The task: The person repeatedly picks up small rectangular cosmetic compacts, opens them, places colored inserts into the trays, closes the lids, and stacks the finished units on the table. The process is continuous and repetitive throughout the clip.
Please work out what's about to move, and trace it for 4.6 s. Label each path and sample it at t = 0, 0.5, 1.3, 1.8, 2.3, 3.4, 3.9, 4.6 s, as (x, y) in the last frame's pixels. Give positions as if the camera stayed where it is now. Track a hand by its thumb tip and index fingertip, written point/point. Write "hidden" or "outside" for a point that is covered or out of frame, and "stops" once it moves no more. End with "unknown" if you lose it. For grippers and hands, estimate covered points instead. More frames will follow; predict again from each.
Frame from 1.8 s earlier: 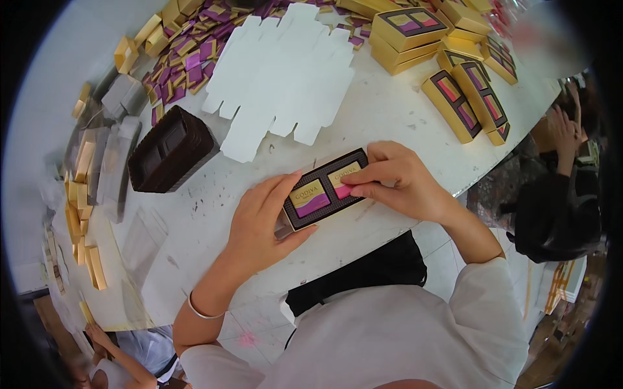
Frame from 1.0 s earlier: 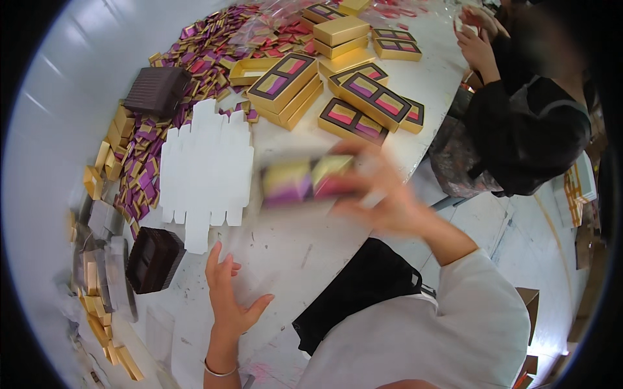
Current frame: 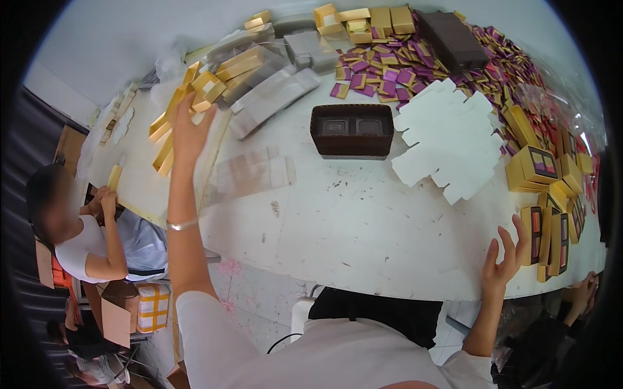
gold box base: (206, 88) (194, 89) (382, 231) (397, 242) (435, 244) (449, 245) (454, 245) (455, 242)
brown plastic tray insert: (352, 126) (352, 126) (322, 111) (383, 97) (469, 259) (452, 242) (455, 241) (458, 239)
purple and gold chocolate: hidden hidden hidden hidden hidden hidden (408, 77) (474, 219)
left hand: (213, 108)/(196, 93) (199, 90)/(188, 88) (345, 249)/(380, 201) (384, 261)/(398, 210) (419, 258)/(432, 214) (432, 264)/(444, 218) (437, 260)/(452, 218) (435, 256)/(450, 209)
right hand: (498, 239)/(501, 228) (499, 235)/(501, 226) (341, 115)/(343, 112) (403, 111)/(402, 126) (479, 237)/(479, 241) (457, 283)/(476, 235) (411, 83)/(410, 72) (480, 219)/(481, 202)

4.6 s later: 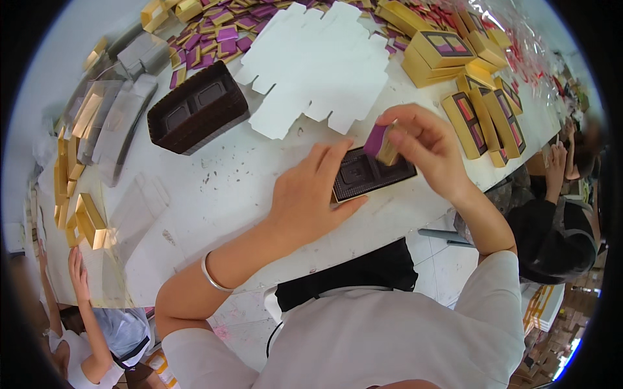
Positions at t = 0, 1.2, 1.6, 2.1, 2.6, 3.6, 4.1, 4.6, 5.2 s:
gold box base: (375, 174) (366, 176) (368, 181) (370, 180) (370, 176) (365, 174) (406, 169) (515, 111) (515, 111)
brown plastic tray insert: (375, 171) (368, 173) (370, 176) (372, 174) (372, 173) (368, 172) (411, 168) (522, 108) (522, 108)
purple and gold chocolate: (382, 142) (346, 179) (348, 182) (350, 181) (349, 176) (347, 175) (389, 160) hidden hidden
pink and gold chocolate: hidden hidden hidden outside (419, 143) (386, 162) (432, 173) hidden hidden
left hand: (359, 200)/(348, 142) (348, 204)/(335, 140) (353, 211)/(342, 147) (355, 210)/(345, 149) (352, 200)/(349, 141) (353, 201)/(348, 142) (352, 203)/(344, 143) (360, 202)/(368, 173) (107, 221)/(101, 235)
right hand: (389, 137)/(382, 118) (397, 94)/(395, 89) (431, 30)/(425, 18) outside (420, 143)/(398, 128) (377, 172)/(380, 153) (418, 197)/(435, 165) (548, 135)/(563, 125) (242, 102)/(229, 95)

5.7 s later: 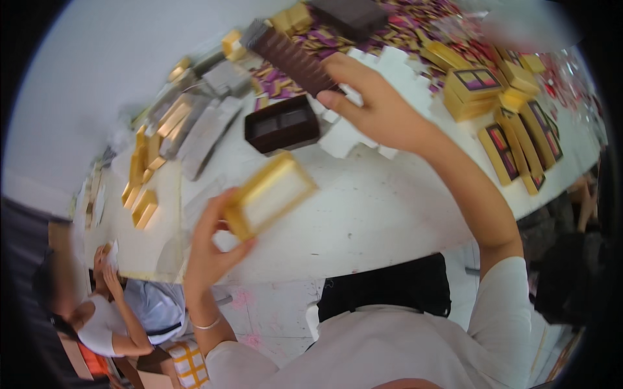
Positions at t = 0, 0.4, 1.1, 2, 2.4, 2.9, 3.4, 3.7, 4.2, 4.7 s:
gold box base: (270, 197) (395, 199) (405, 201) (401, 201) (412, 195) (416, 195) (415, 194) (414, 190) stops
brown plastic tray insert: (292, 60) (441, 212) (405, 198) (400, 199) (412, 193) (413, 190) stops
purple and gold chocolate: hidden hidden hidden hidden hidden hidden hidden (309, 66) (406, 199) (414, 189)
left hand: (251, 238)/(235, 190) (370, 229)/(377, 173) (376, 218)/(392, 169) (375, 221)/(392, 171) (394, 219)/(401, 168) (399, 218)/(405, 170) (400, 216)/(406, 167) (398, 217)/(400, 165) (399, 217)/(396, 152) (395, 217)/(394, 154)
right hand: (322, 101)/(324, 90) (444, 190)/(444, 198) (432, 220)/(428, 201) (432, 222)/(429, 201) (449, 206)/(444, 160) (304, 71)/(301, 65) (308, 83)/(304, 74) (312, 65)/(310, 60) (422, 212)/(416, 200) (430, 192)/(423, 172)

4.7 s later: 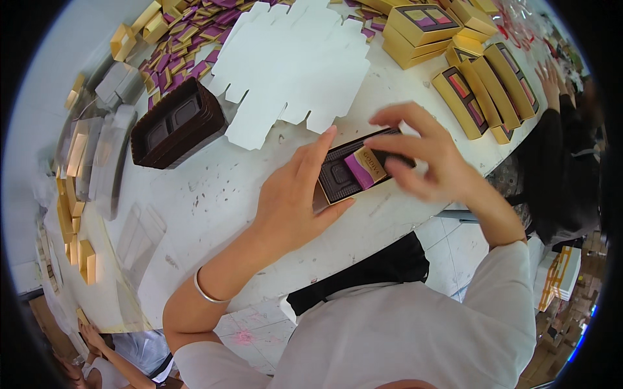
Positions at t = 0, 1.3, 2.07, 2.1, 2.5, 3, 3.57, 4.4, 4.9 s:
gold box base: (362, 168) (365, 167) (366, 157) (365, 156) (367, 164) (365, 170) (398, 185) (526, 71) (526, 71)
brown plastic tray insert: (362, 166) (367, 162) (368, 146) (367, 145) (369, 158) (370, 166) (410, 182) (534, 66) (534, 66)
purple and gold chocolate: (365, 167) (346, 172) (345, 154) (345, 153) (346, 165) (349, 170) (388, 185) (525, 50) (525, 50)
pink and gold chocolate: hidden hidden outside outside (399, 149) (383, 169) (396, 182) (542, 82) (542, 82)
left hand: (346, 201)/(330, 126) (343, 204)/(329, 136) (343, 211)/(331, 147) (343, 211)/(330, 146) (347, 203)/(337, 138) (338, 202)/(331, 137) (344, 215)/(346, 147) (189, 221)/(182, 212) (98, 229)/(76, 228)
right hand: (388, 167)/(374, 144) (386, 72)/(383, 54) outside outside (425, 151)/(411, 145) (395, 186)/(389, 170) (392, 211)/(400, 174) (539, 121)/(557, 102) (258, 126)/(223, 103)

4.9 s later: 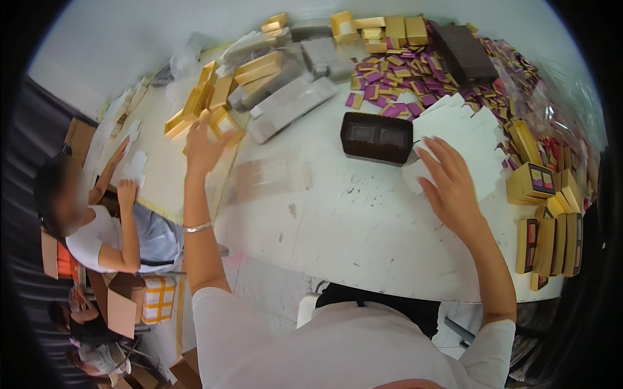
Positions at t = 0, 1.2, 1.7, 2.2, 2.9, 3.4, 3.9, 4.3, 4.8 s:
gold box base: (225, 126) (417, 245) (447, 244) (453, 245) (450, 246) (453, 246) (452, 245) stops
brown plastic tray insert: (377, 134) (512, 220) (450, 242) (456, 242) (452, 243) (455, 243) stops
purple and gold chocolate: hidden hidden hidden hidden hidden hidden hidden (450, 106) (445, 237)
left hand: (230, 133)/(208, 114) (383, 268)/(388, 245) (426, 260)/(456, 216) (427, 255)/(460, 213) (431, 257)/(456, 223) (434, 259)/(462, 222) (432, 257)/(458, 223) (432, 258)/(458, 224) (433, 255)/(463, 211)
right hand: (425, 178)/(422, 152) (530, 223)/(520, 218) (461, 240)/(465, 234) (464, 276)/(469, 255) (470, 281)/(470, 249) (478, 155)/(482, 139) (424, 96)/(423, 95) (461, 110)/(454, 107) (446, 249)/(449, 241)

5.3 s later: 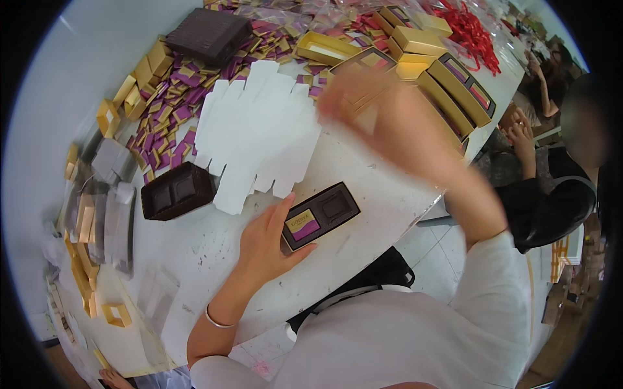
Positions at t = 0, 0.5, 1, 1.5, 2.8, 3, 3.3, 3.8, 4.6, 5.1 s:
gold box base: (319, 218) (318, 213) (314, 209) (329, 223) (359, 213) (397, 184) (411, 150) (391, 147) (391, 147) hidden
brown plastic tray insert: (319, 216) (317, 208) (312, 203) (331, 222) (365, 211) (405, 181) (419, 148) (391, 147) (391, 147) hidden
purple and gold chocolate: (303, 225) (305, 225) (301, 221) (310, 227) (333, 222) (370, 190) (384, 152) (388, 132) hidden hidden
pink and gold chocolate: hidden hidden (335, 5) (363, 225) (365, 205) (401, 179) (415, 149) (413, 150) hidden hidden
gold box base: (117, 314) (117, 314) (117, 314) (117, 314) (117, 314) (117, 314) (117, 314) (117, 314) (111, 292) (281, 249)
brown plastic tray insert: (175, 191) (175, 191) (175, 191) (175, 191) (175, 191) (175, 191) (175, 191) (175, 191) (176, 187) (161, 189)
left hand: (312, 246)/(290, 194) (315, 251)/(299, 199) (315, 244)/(299, 196) (317, 243)/(303, 196) (329, 242)/(319, 198) (359, 210)/(359, 166) (375, 170)/(374, 130) (380, 195)/(382, 154) (121, 304)/(114, 303) (300, 279)/(265, 252)
right hand: (325, 118)/(331, 113) (386, 45)/(378, 37) (343, 15)/(333, 9) (366, 238)/(357, 208) (461, 182)/(501, 158) (433, 154)/(484, 122) (436, 131)/(466, 97) (459, 122)/(467, 100) (215, 198)/(194, 179) (175, 190)/(177, 187)

